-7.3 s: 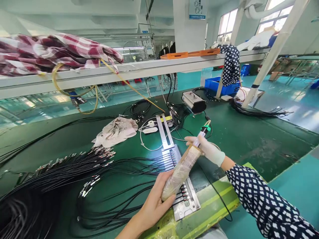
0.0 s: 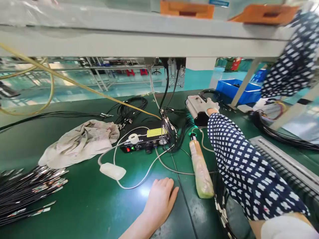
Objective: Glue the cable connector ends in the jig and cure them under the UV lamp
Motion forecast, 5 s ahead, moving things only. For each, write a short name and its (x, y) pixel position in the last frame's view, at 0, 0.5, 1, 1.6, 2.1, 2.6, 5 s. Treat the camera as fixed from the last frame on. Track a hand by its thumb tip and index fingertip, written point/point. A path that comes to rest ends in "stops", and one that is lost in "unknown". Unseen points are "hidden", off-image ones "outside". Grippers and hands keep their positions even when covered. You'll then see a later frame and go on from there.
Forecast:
silver UV lamp: (198, 109) (230, 119) (289, 137) (300, 156) (304, 158) (307, 158) outside
left hand: (176, 187)/(173, 194) (174, 188)/(172, 193) (178, 186)/(172, 191) (179, 186)/(172, 192) (180, 187)/(172, 192) (180, 187)/(172, 193) (161, 185)/(176, 183)

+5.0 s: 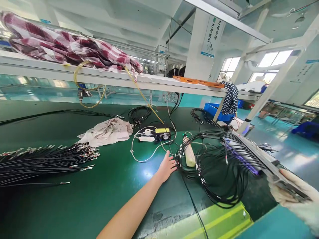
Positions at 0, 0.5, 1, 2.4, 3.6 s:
hinged metal cable jig: hidden hidden (170, 196) (173, 193) (166, 214)
looped bunch of black cables: hidden (193, 211) outside (110, 216) (86, 238)
single black cable: hidden hidden hidden (149, 210) (128, 156)
left hand: (168, 151)/(175, 157) (153, 189)/(158, 194) unknown

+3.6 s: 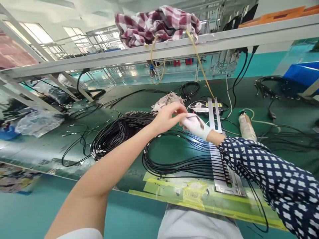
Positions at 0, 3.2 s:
single black cable: (189, 118) (113, 142)
left hand: (182, 114)/(182, 112) (137, 160)/(141, 158)
right hand: (179, 116)/(177, 118) (180, 156)/(173, 149)

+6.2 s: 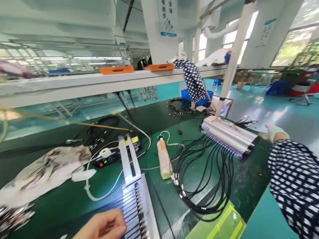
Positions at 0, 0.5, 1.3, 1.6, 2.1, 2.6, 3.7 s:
looped bunch of black cables: (117, 209) (117, 209) hidden hidden hidden outside hidden
left hand: (129, 221)/(121, 234) outside/(82, 220) outside outside outside outside outside

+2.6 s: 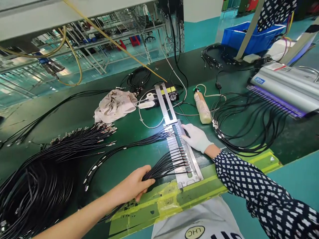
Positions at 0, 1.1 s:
looped bunch of black cables: (130, 169) (113, 170)
left hand: (155, 176)/(151, 174) (138, 158)/(141, 158)

